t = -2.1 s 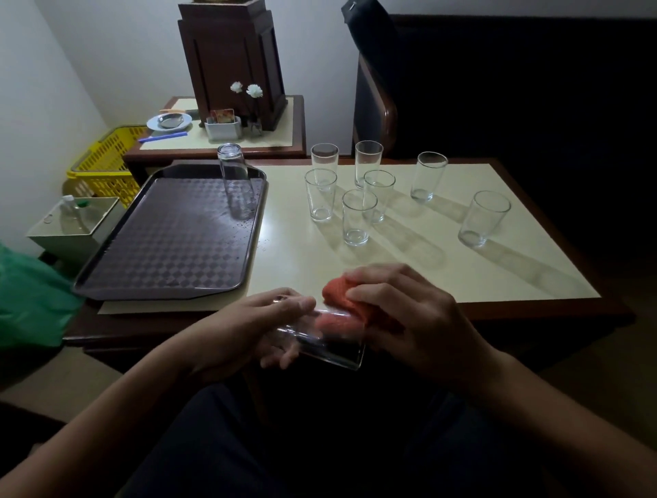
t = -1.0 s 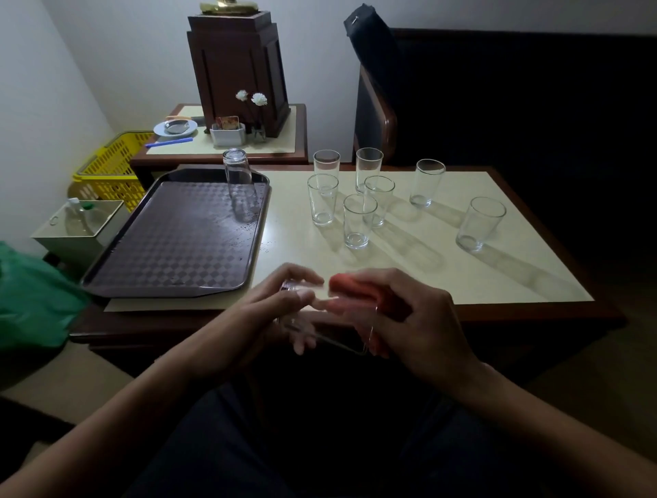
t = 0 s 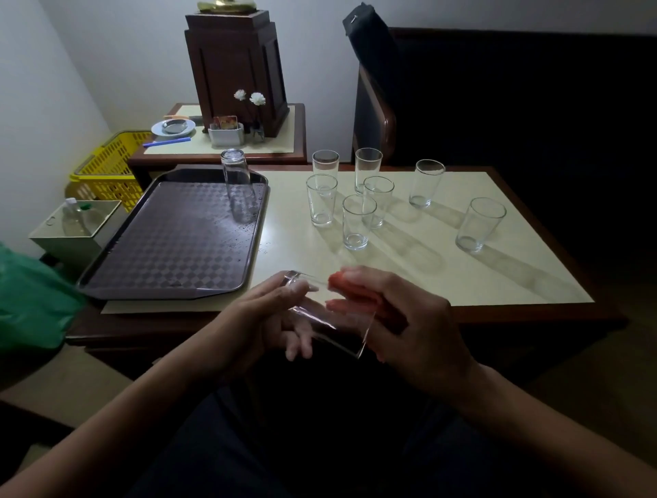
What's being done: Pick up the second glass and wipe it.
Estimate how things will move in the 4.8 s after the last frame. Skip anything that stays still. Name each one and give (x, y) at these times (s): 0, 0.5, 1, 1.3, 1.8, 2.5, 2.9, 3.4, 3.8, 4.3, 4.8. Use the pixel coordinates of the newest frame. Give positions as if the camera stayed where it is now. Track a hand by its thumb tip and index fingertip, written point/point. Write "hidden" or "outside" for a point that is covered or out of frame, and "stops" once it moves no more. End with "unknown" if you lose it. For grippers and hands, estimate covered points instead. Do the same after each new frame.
clear drinking glass: (326, 313) (326, 336) (322, 343) (333, 316) (330, 356) (302, 352) (322, 316) (313, 306) (337, 325) (319, 325) (308, 334)
red cloth: (355, 295) (319, 307) (312, 311) (366, 310) (318, 326) (325, 360) (381, 312) (364, 315) (357, 327) (335, 318) (313, 329)
left hand: (308, 284)/(320, 295) (309, 278)/(322, 301) (314, 281)/(318, 336) (319, 296)/(327, 299) (320, 297)/(323, 328) (296, 295)/(328, 322) (323, 322)/(336, 285) (305, 280)/(301, 288) (322, 288)/(314, 300) (301, 278)/(311, 301) (295, 283)/(310, 310)
right hand: (350, 307)/(342, 278) (349, 318)/(328, 308) (342, 322)/(324, 307) (346, 310)/(352, 279) (340, 344)/(325, 329) (326, 371)/(299, 336) (395, 278)/(360, 294) (371, 282)/(346, 274) (353, 294)/(335, 293) (344, 312)/(322, 301) (342, 368)/(304, 341)

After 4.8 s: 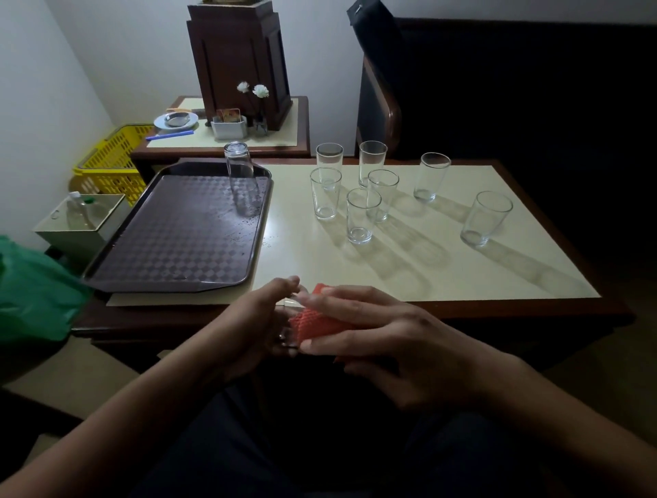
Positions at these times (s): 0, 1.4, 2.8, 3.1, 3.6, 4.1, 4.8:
clear drinking glass: (313, 327) (325, 333) (323, 301) (324, 320) (337, 305) (316, 293) (295, 268)
red cloth: (318, 322) (345, 327) (364, 300) (355, 309) (383, 325) (370, 327) (364, 338)
left hand: (300, 277)/(314, 303) (313, 280)/(318, 329) (323, 287)/(327, 279) (323, 276)/(343, 315) (330, 340)/(337, 281) (342, 321)/(316, 257) (301, 268)/(306, 225)
right hand: (348, 361)/(309, 333) (329, 348)/(323, 301) (339, 331)/(342, 274) (336, 323)/(333, 279) (372, 273)/(330, 322) (360, 296)/(342, 305) (345, 308)/(323, 319)

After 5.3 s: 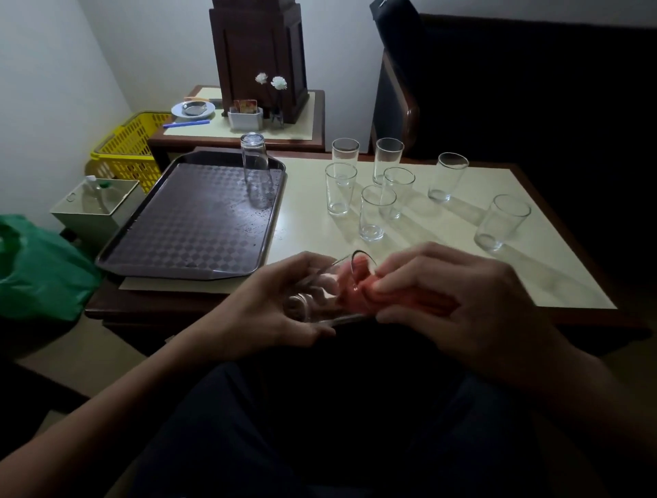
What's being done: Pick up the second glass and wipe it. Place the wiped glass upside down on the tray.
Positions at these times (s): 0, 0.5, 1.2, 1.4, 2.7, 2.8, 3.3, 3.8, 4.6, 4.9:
clear drinking glass: (331, 293) (339, 314) (324, 269) (325, 266) (329, 294) (316, 293) (319, 300) (302, 274) (217, 174) (218, 156)
red cloth: (385, 294) (329, 317) (403, 259) (416, 232) (360, 285) (329, 297) (348, 277) (360, 286) (327, 232) (329, 227)
left hand: (328, 334)/(337, 275) (331, 354)/(329, 293) (329, 314)/(310, 267) (322, 279)/(318, 269) (318, 249)/(337, 267) (303, 249)/(343, 277) (320, 254)/(348, 274) (308, 271)/(315, 273) (230, 171)/(207, 146) (229, 160)/(205, 132)
right hand: (381, 317)/(374, 285) (374, 333)/(321, 296) (437, 261)/(399, 257) (440, 261)/(425, 215) (365, 295)/(363, 253) (345, 325)/(335, 287) (370, 299)/(356, 270) (375, 287)/(373, 259) (336, 230)/(331, 209) (337, 228)/(330, 207)

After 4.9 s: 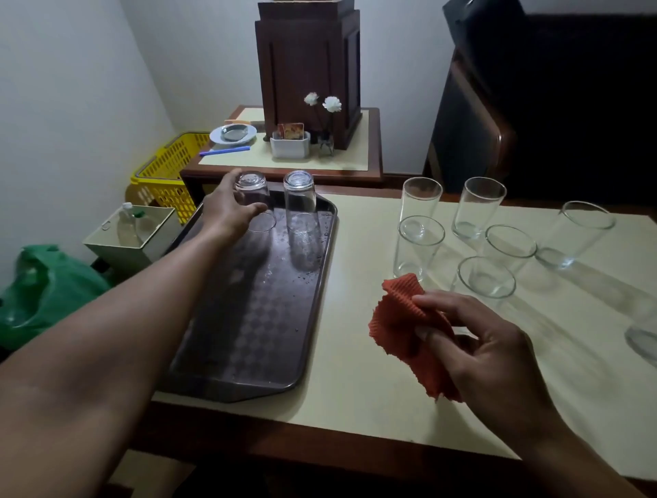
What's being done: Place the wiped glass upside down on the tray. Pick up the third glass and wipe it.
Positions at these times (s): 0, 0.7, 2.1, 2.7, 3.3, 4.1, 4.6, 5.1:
red cloth: (413, 334) (604, 376) outside outside outside outside outside outside
clear drinking glass: (480, 283) (480, 283) outside outside outside outside outside outside
left hand: (268, 205)/(241, 170) (480, 344)/(433, 278) outside outside outside outside outside outside
right hand: (422, 331)/(416, 305) (620, 359)/(619, 334) outside outside outside outside outside outside

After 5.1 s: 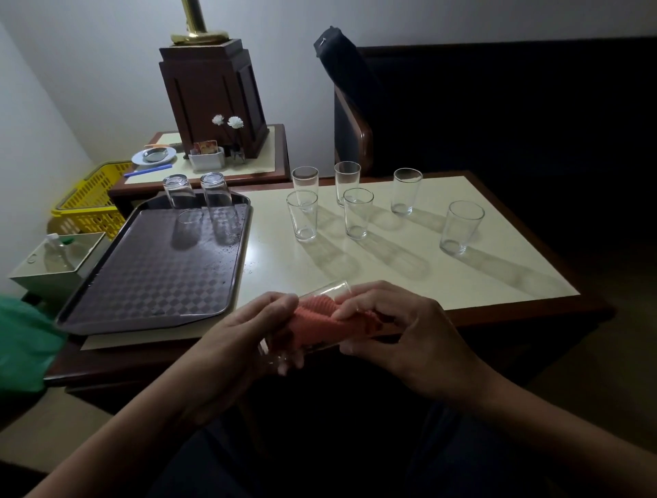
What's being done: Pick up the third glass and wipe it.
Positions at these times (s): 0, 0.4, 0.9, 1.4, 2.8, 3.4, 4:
red cloth: (323, 321) (332, 319) (321, 319) (334, 307) (356, 333) (355, 335) (357, 350)
clear drinking glass: (308, 321) (311, 315) (303, 317) (298, 311) (331, 328) (338, 358) (331, 334)
left hand: (300, 302)/(313, 314) (304, 315)/(307, 300) (305, 342)/(299, 302) (309, 344)/(295, 294) (318, 362)/(317, 304) (316, 317)/(323, 347) (304, 337)/(313, 314)
right hand: (344, 349)/(337, 314) (344, 345)/(339, 307) (345, 335)/(340, 307) (365, 302)/(353, 294) (352, 327)/(348, 301) (358, 334)/(353, 308) (350, 331)/(338, 307)

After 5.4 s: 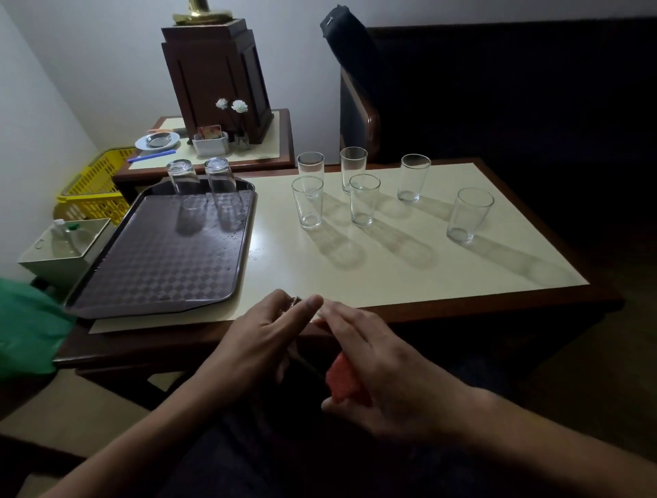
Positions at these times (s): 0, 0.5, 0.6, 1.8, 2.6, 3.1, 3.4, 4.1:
red cloth: (346, 378) (333, 364) (341, 357) (345, 361) (387, 297) (331, 329) (365, 333) (331, 330)
clear drinking glass: (316, 344) (309, 347) (308, 342) (304, 340) (306, 324) (303, 331) (339, 342) (306, 341)
left hand: (317, 298)/(296, 323) (303, 286)/(292, 323) (300, 287)/(293, 323) (312, 309)/(308, 317) (323, 347)/(329, 309) (301, 282)/(311, 321) (341, 345)/(325, 303) (295, 280)/(323, 327)
right hand: (321, 405)/(320, 305) (308, 391)/(313, 299) (322, 374)/(314, 299) (328, 379)/(317, 306) (392, 254)/(368, 269) (334, 369)/(309, 326) (351, 352)/(331, 318) (339, 361)/(310, 330)

